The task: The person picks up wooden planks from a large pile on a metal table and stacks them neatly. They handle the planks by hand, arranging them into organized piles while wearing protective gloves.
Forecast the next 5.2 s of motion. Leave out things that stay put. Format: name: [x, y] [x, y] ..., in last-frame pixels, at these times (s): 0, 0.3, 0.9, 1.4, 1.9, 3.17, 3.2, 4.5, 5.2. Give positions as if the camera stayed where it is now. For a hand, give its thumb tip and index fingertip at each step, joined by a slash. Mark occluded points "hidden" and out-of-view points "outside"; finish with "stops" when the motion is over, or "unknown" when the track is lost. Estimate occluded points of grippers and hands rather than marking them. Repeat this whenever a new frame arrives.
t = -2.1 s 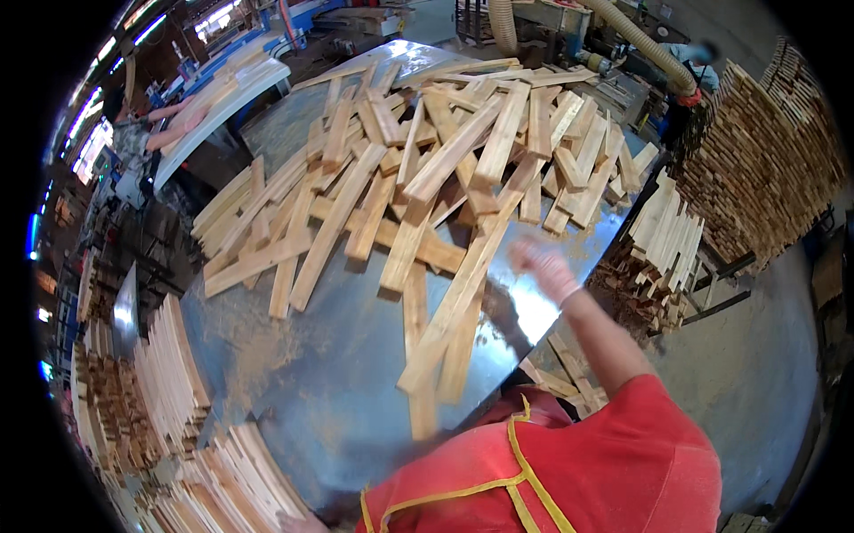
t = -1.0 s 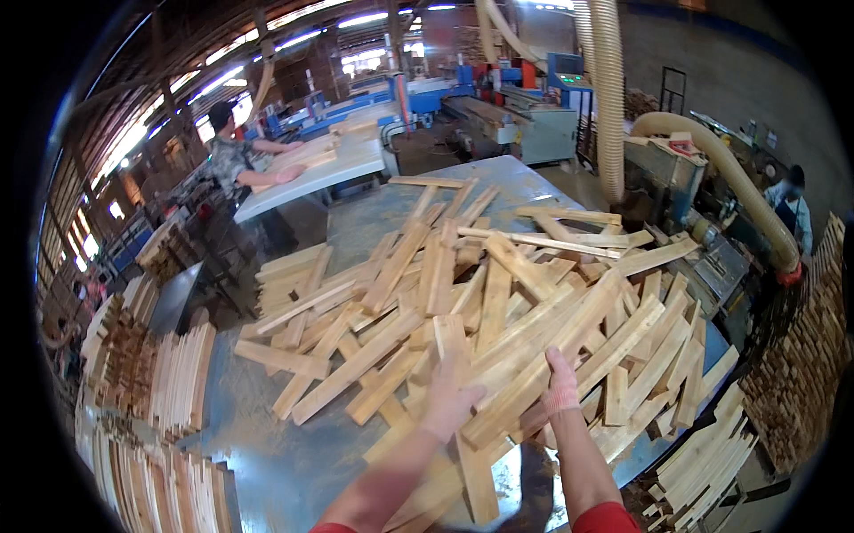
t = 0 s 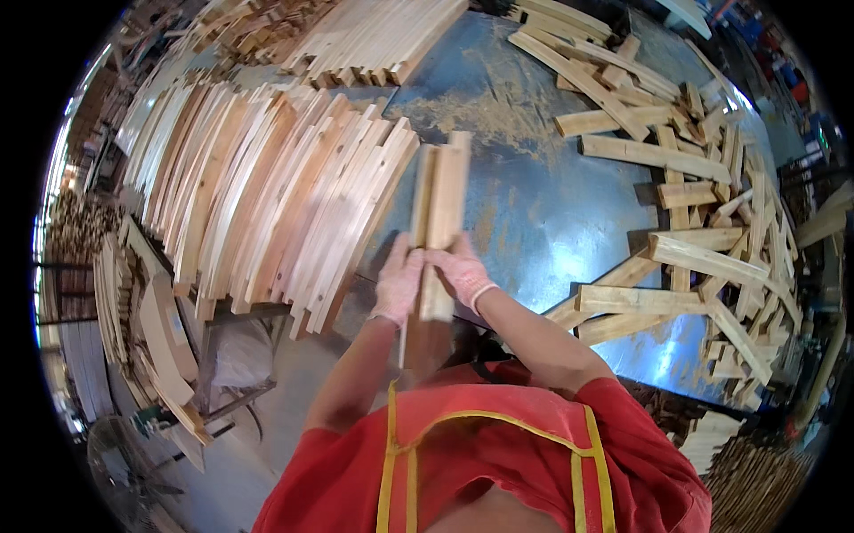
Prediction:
pale wooden plank: [419, 247] [397, 232] [395, 225] hidden hidden hidden hidden hidden hidden
bunch of tan wooden planks: [446, 224] [415, 230] [411, 217] [388, 240] hidden hidden hidden hidden hidden
bunch of three pale planks: [634, 301] [634, 301] [620, 281] [463, 247] [412, 213] [395, 227] [395, 227] [395, 227] hidden
small bunch of pale planks: hidden hidden hidden [650, 294] [650, 294] [613, 298] [600, 293] [425, 247] [425, 247]
broad tan wooden plank: hidden hidden hidden hidden hidden [619, 327] [612, 321] [522, 268] [522, 268]
honey-colored wooden plank: hidden hidden hidden hidden [692, 245] [692, 245] [692, 245] [627, 262] [478, 271]
left hand: [421, 254]/[398, 235] [393, 281]/[374, 238] [376, 290]/[365, 260] [410, 312]/[403, 281] [402, 296]/[395, 252] [523, 328]/[535, 279] [505, 331]/[516, 284] [505, 264]/[520, 266] [441, 302]/[425, 270]
right hand: [427, 255]/[441, 243] [462, 256]/[454, 234] [629, 286]/[630, 250] [459, 238]/[477, 240] [486, 259]/[491, 239] [663, 316]/[663, 308] [654, 307]/[654, 300] [598, 258]/[578, 253] [455, 285]/[454, 285]

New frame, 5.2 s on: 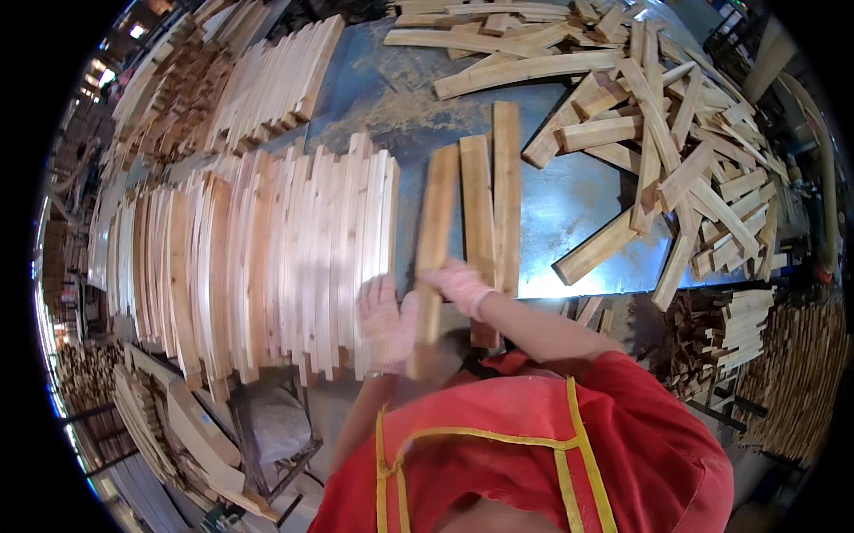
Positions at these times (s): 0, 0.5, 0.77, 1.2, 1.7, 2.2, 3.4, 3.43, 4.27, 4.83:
broad tan wooden plank: [478, 233] [478, 233] [471, 219] [440, 235] [409, 248] [409, 251] hidden hidden hidden hidden
long tan wooden plank: [506, 207] [506, 207] [498, 192] [465, 200] [417, 220] [414, 244] [414, 244] [414, 244] hidden hidden
honey-colored wooden plank: [432, 253] [393, 254] stops
tan wooden plank: [607, 132] [600, 122] [582, 184] [586, 216] hidden hidden hidden hidden hidden hidden
pale-edged wooden plank: hidden hidden hidden hidden [652, 186] [623, 177] [457, 247] [437, 254] [426, 263] hidden
light wooden plank: hidden hidden hidden hidden hidden hidden [551, 172] [551, 172] [439, 258] [431, 259]
slim tan wooden plank: hidden hidden hidden hidden hidden [528, 153] [528, 153] [528, 153] [528, 153] [484, 212]
left hand: [414, 297]/[389, 275] [440, 308]/[410, 271] [510, 299]/[480, 258] [462, 301]/[446, 266] [428, 307]/[399, 279] [511, 285]/[492, 247] [413, 357]/[381, 333] [412, 359]/[379, 336] [398, 379]/[407, 374] [390, 299]/[378, 274]
right hand: [422, 276]/[423, 277] [613, 127]/[630, 124] [614, 167]/[642, 145] [610, 252]/[612, 212] [430, 260]/[432, 261] [618, 177]/[625, 172] [456, 220]/[463, 198] [451, 222]/[456, 199] [451, 220]/[459, 217] [491, 240]/[488, 208]

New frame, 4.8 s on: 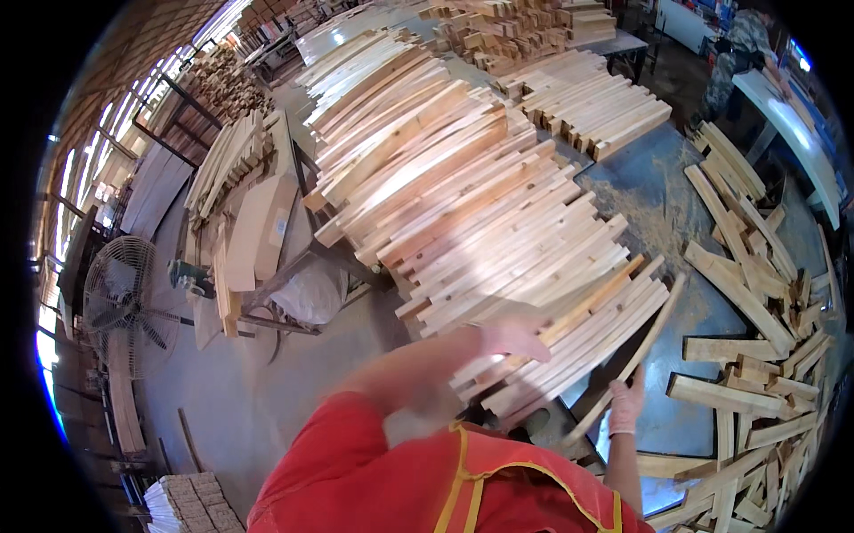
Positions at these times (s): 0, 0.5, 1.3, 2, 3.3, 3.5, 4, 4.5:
slim tan wooden plank: [632, 362] [606, 357] hidden hidden hidden hidden hidden hidden
wide bundle of aligned planks: [554, 326] [562, 328] [594, 345] [674, 314] [566, 311] [592, 327] [610, 301] [634, 141]
left hand: [541, 346]/[547, 319] [364, 188]/[368, 159] [478, 385]/[478, 394] [649, 320]/[624, 260] [420, 315]/[428, 314] [470, 365]/[471, 350] [535, 332]/[532, 285] [578, 127]/[578, 121]
right hand: [616, 384]/[636, 362] [577, 367]/[607, 355] [614, 358]/[639, 352] [694, 341]/[704, 327] [594, 376]/[605, 363] [641, 377]/[644, 369] [647, 354]/[645, 353] [681, 185]/[678, 190]

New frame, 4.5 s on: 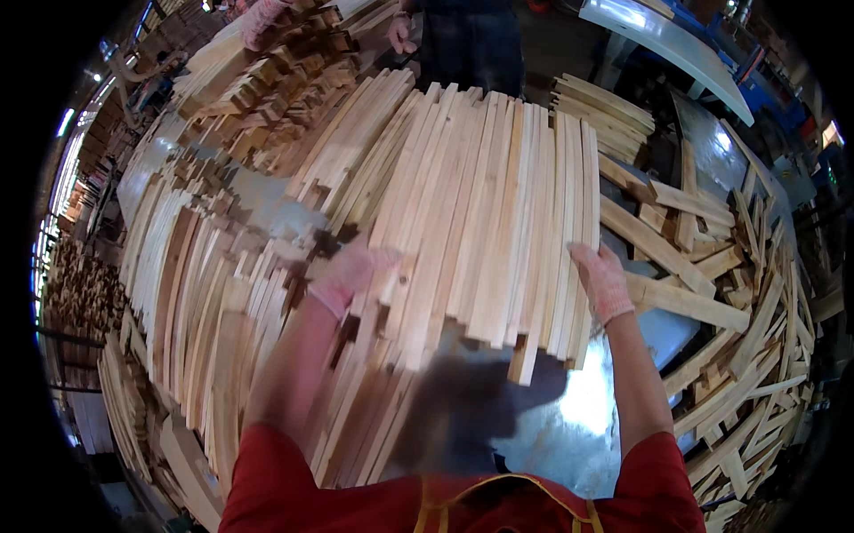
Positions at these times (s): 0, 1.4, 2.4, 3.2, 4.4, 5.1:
wide bundle of aligned planks: [487, 224] [476, 153] [434, 179] [434, 179] hidden hidden
smooth wooden plank: hidden [479, 155] [533, 349] [262, 414] hidden hidden
pale wooden plank: hidden hidden hidden hidden [692, 398] [497, 408]
tan wooden plank: hidden hidden hidden hidden [723, 402] [690, 438]
left hand: [399, 252]/[396, 222] [455, 142]/[451, 130] [480, 500]/[466, 466] [261, 442]/[253, 432] [586, 487]/[599, 455] [460, 462]/[458, 451]
right hand: [576, 245]/[571, 240] [475, 210]/[490, 193] [524, 415]/[502, 393] [529, 520]/[537, 488] [674, 437]/[678, 427] [671, 451]/[669, 438]

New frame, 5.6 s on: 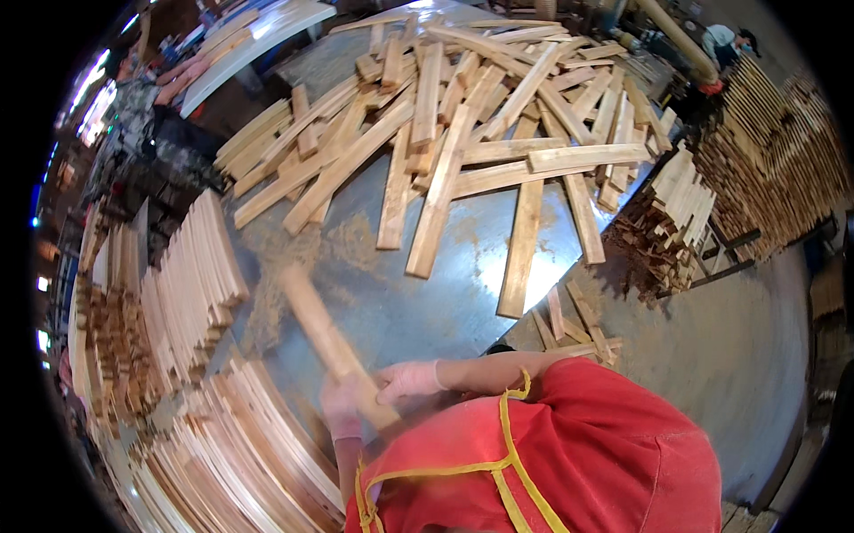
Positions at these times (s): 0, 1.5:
pale wooden plank: [327, 380] [392, 324]
tan wooden plank: [336, 346] [402, 328]
long light wooden plank: [439, 191] [412, 324]
left hand: [347, 381]/[345, 378] [415, 363]/[399, 364]
right hand: [389, 397]/[380, 392] [421, 335]/[424, 325]

